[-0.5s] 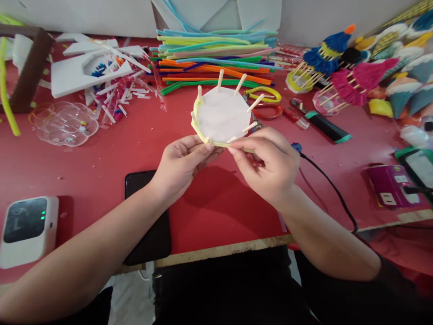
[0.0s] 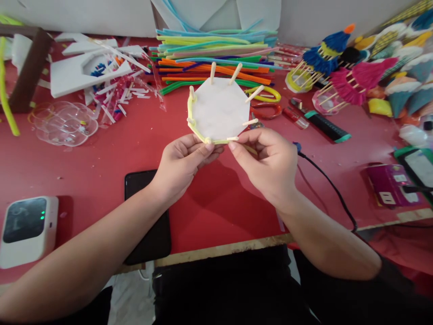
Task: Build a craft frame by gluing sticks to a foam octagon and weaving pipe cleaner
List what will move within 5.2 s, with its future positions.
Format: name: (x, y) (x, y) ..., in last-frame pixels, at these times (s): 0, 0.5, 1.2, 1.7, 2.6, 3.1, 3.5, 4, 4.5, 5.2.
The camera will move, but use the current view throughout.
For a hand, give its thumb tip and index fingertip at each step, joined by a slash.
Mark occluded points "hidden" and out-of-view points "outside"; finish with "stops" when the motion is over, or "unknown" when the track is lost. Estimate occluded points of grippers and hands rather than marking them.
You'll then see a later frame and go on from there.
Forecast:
white foam octagon with sticks: (221, 109) (221, 108) (219, 111) (220, 109) (222, 110) (220, 111) (220, 111) (220, 111) (218, 112) (208, 108)
blue hot glue gun: (259, 126) (259, 126) (259, 126) (259, 126) (259, 126) (259, 126) (259, 126) (259, 126) (259, 126) (265, 145)
left hand: (221, 144)/(220, 140) (221, 144)/(218, 138) (225, 152)/(220, 137) (224, 148)/(219, 140) (223, 147)/(218, 142) (223, 149)/(218, 140) (222, 148)/(219, 140) (223, 149)/(218, 139) (223, 149)/(219, 140) (211, 141)/(201, 139)
right hand: (231, 144)/(234, 148) (226, 145)/(228, 146) (225, 147)/(229, 150) (222, 147)/(227, 153) (222, 146)/(228, 153) (223, 148)/(227, 154) (221, 147)/(228, 153) (222, 148)/(227, 154) (220, 149)/(225, 155) (280, 155)/(272, 133)

